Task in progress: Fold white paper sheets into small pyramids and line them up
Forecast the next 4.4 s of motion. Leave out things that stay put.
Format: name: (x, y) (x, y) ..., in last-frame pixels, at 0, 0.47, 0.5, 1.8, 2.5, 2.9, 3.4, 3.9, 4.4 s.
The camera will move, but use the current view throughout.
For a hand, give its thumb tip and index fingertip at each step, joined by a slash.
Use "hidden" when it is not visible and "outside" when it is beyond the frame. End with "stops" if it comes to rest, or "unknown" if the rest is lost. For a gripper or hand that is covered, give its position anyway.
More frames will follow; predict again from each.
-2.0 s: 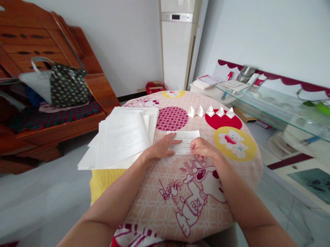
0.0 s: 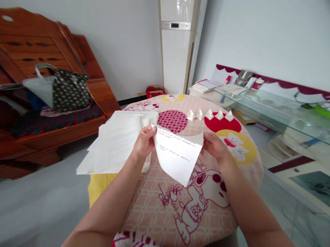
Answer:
white printed paper sheet: (178, 152) (188, 188) (187, 188) (191, 187) (192, 186) (191, 181) (187, 161) (188, 156) (188, 156)
left hand: (158, 128)/(157, 134) (185, 155)/(183, 157) (186, 155)/(183, 157) (186, 148)/(183, 150) (186, 150)/(184, 150) (182, 152)/(177, 154) (170, 141)/(171, 141) (179, 149)/(180, 139) (179, 149)/(179, 138)
right hand: (201, 134)/(198, 141) (185, 144)/(186, 151) (184, 145)/(187, 152) (186, 151)/(188, 154) (186, 149)/(188, 153) (193, 149)/(194, 149) (203, 142)/(204, 140) (202, 138)/(204, 140) (204, 139)/(210, 143)

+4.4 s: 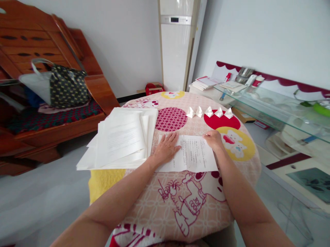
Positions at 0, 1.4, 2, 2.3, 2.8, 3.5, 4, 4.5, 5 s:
white printed paper sheet: (187, 153) (189, 150) (189, 150) (190, 150) (191, 150) (193, 151) (201, 150) (203, 150) (204, 151)
right hand: (204, 136)/(209, 140) (208, 144)/(214, 151) (209, 144)/(212, 151) (209, 144)/(214, 151) (212, 149)/(216, 157) (209, 153)/(213, 160) (212, 154)/(213, 159) (213, 155)/(213, 159) (215, 155)/(213, 157)

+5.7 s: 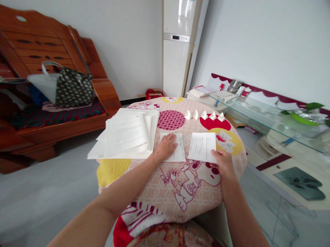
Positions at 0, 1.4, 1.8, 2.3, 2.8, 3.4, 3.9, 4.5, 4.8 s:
white printed paper sheet: (202, 147) (187, 136) (185, 142) (186, 141) (185, 149) stops
smaller white paper piece: (174, 148) (164, 129) stops
left hand: (175, 144)/(175, 137) (169, 127)/(170, 118) (185, 162)/(188, 145) (178, 147)/(182, 149) (176, 149)/(175, 152) (173, 149)/(172, 136) stops
right hand: (211, 151)/(211, 153) (194, 138)/(194, 139) (190, 141)/(193, 142) (201, 135)/(197, 136) (193, 149)/(196, 152) stops

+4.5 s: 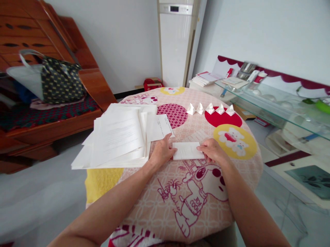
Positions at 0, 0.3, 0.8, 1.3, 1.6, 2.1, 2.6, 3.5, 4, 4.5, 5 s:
left hand: (173, 150)/(171, 134) (173, 149)/(171, 134) (173, 149)/(172, 135) (173, 149)/(173, 137) (175, 149)/(185, 144) (184, 158)/(190, 152) (184, 159)/(191, 153) (185, 158)/(190, 150) (186, 157)/(191, 149) (177, 159)/(187, 150) (180, 145)/(185, 139)
right hand: (198, 148)/(203, 154) (198, 148)/(203, 155) (198, 149)/(203, 154) (198, 149)/(203, 154) (198, 148)/(203, 154) (198, 148)/(203, 154) (192, 151)/(192, 154) (205, 159)/(204, 160) (194, 156)/(194, 157) stops

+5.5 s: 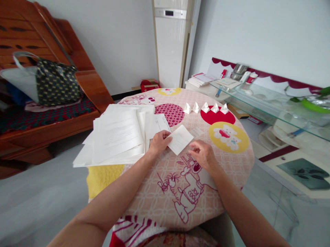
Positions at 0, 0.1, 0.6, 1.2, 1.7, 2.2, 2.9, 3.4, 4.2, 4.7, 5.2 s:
white printed paper sheet: (180, 139) (179, 137) (180, 140) (181, 143) (181, 146) (181, 145) (179, 145) (179, 145) (179, 145) (183, 144) (184, 145)
left hand: (171, 138)/(172, 137) (171, 138)/(171, 134) (174, 136)/(174, 134) (177, 148)/(180, 143) (177, 146)/(180, 134) (174, 146)/(173, 133) (172, 145)/(170, 131) (172, 145)/(169, 131) (172, 145)/(174, 132) (178, 148)/(184, 145) (178, 149)/(184, 145)
right hand: (190, 151)/(189, 149) (189, 151)/(186, 146) (190, 148)/(184, 150) (191, 149)/(188, 149) (190, 149)/(191, 152) (189, 145)/(187, 140) (188, 146)/(184, 146) (188, 146)/(185, 148) (187, 146)/(184, 148) (187, 145)/(185, 142) (184, 149)/(184, 141)

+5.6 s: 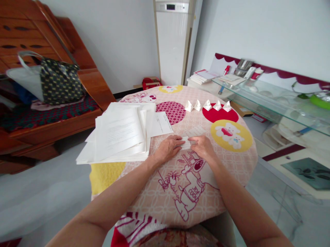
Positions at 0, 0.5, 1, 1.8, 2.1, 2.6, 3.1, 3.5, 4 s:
left hand: (179, 147)/(185, 143) (181, 146)/(185, 142) (178, 148)/(185, 142) (180, 146)/(183, 134) (177, 144)/(183, 139) (179, 143)/(181, 148) (174, 147)/(181, 151) (172, 149)/(181, 153) (172, 150)/(180, 153)
right hand: (194, 147)/(188, 140) (188, 146)/(185, 141) (188, 146)/(185, 141) (189, 144)/(187, 142) (187, 144)/(186, 145) (193, 138)/(192, 136) (192, 144)/(192, 141) (193, 148)/(189, 136) (191, 154)/(183, 155)

